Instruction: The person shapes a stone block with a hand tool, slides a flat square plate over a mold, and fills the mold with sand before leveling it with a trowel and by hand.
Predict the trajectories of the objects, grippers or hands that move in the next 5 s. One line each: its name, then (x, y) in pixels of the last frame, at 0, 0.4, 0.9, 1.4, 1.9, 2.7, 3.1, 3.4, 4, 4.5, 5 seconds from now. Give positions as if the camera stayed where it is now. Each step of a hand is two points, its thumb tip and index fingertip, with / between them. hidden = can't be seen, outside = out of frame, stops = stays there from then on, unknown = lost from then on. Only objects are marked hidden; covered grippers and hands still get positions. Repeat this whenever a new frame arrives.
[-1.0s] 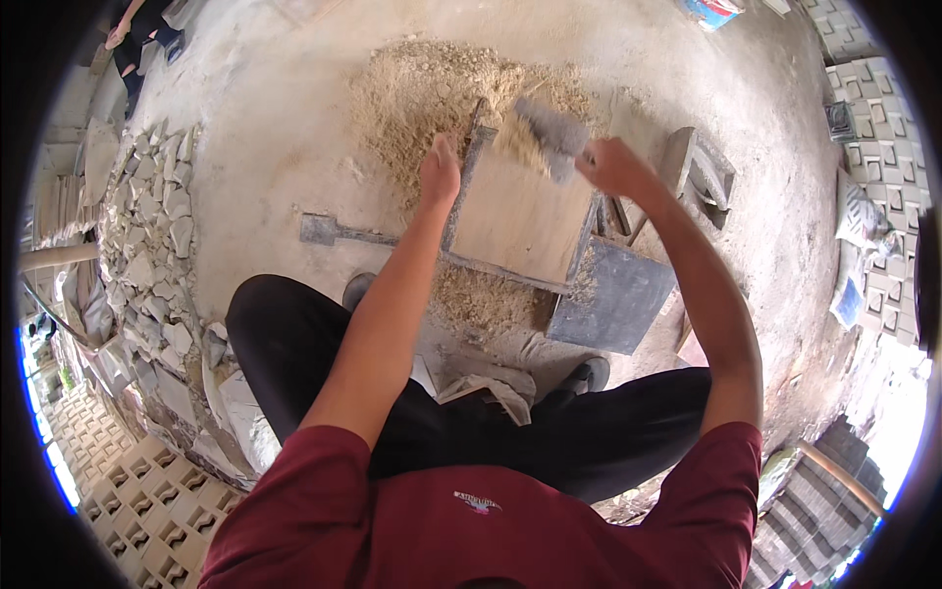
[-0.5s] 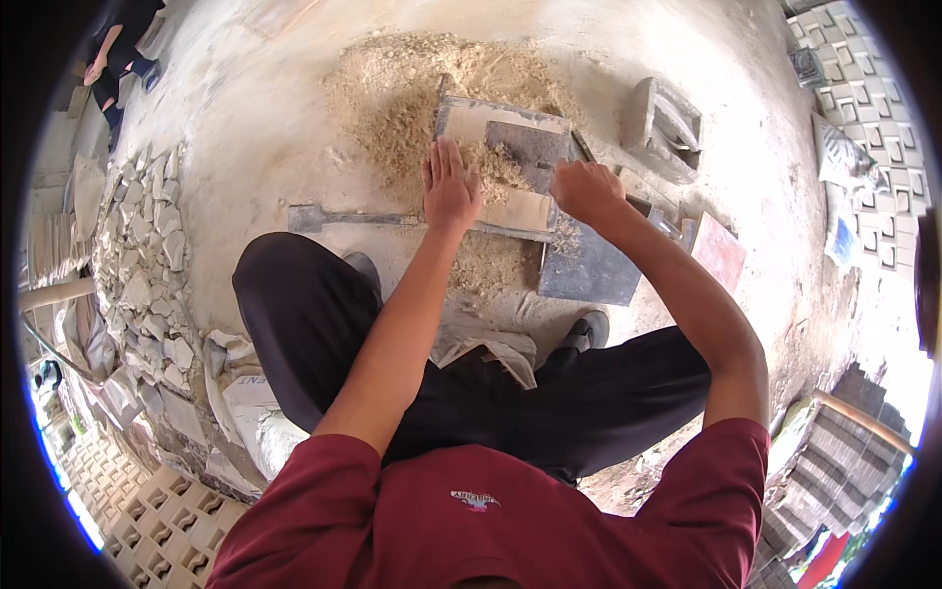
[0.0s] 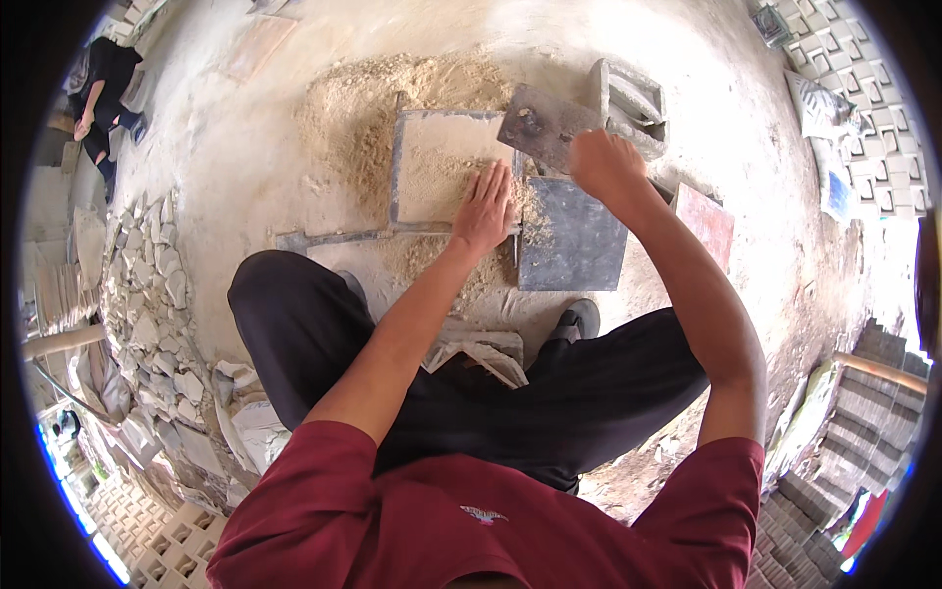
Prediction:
flat rectangular metal trowel: (551, 130) (554, 98) (556, 83) (545, 94) (539, 94) (549, 111) (542, 106) (544, 115) (520, 126) (433, 202) (437, 146)
left hand: (516, 207)/(508, 169) (492, 134)/(470, 104) (518, 172)/(510, 135) (442, 159)/(420, 128) (451, 161)/(418, 135) (475, 198)/(469, 163) (444, 183)/(415, 157) (472, 196)/(446, 162) (436, 191)/(409, 161) (396, 169)/(373, 154) (409, 114)/(385, 94)
right hand: (588, 155)/(589, 160) (586, 130)/(597, 143) (601, 115)/(599, 121) (585, 115)/(598, 126) (578, 114)/(591, 123) (587, 131)/(589, 133) (577, 130)/(581, 132) (577, 136)/(585, 137) (554, 137)/(563, 146) (465, 213)/(471, 216) (461, 152)/(472, 159)

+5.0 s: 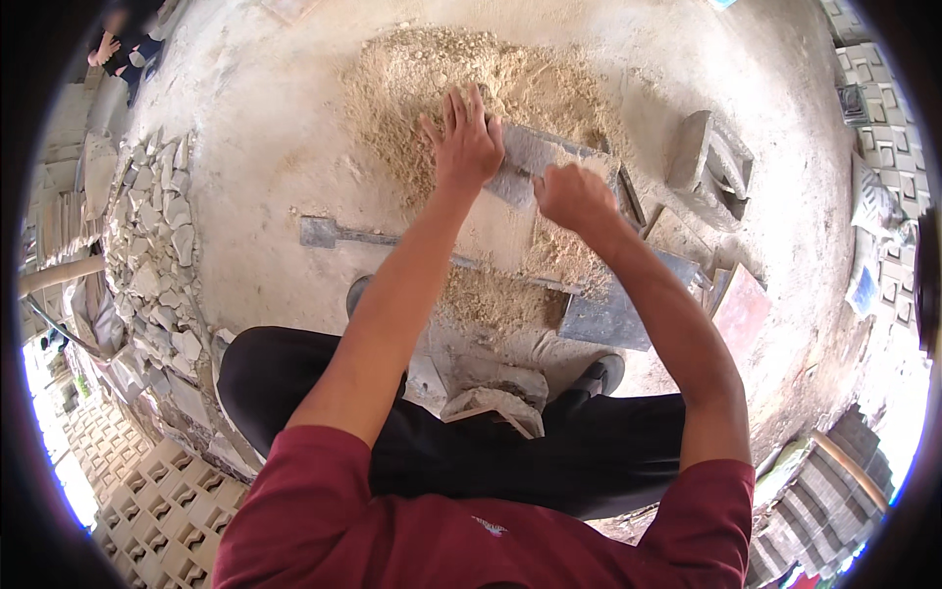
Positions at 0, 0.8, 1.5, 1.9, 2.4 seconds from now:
flat rectangular metal trowel: (518, 166) (496, 259) (565, 177) (546, 244) (544, 289)
left hand: (493, 117)/(469, 83) (476, 221)/(451, 183) (551, 150)/(532, 112) (530, 214)/(511, 174) (529, 255)/(511, 214)
right hand: (545, 185)/(554, 193) (516, 272)/(531, 272) (594, 186)/(601, 194) (572, 253)/(579, 260) (565, 295)/(577, 301)

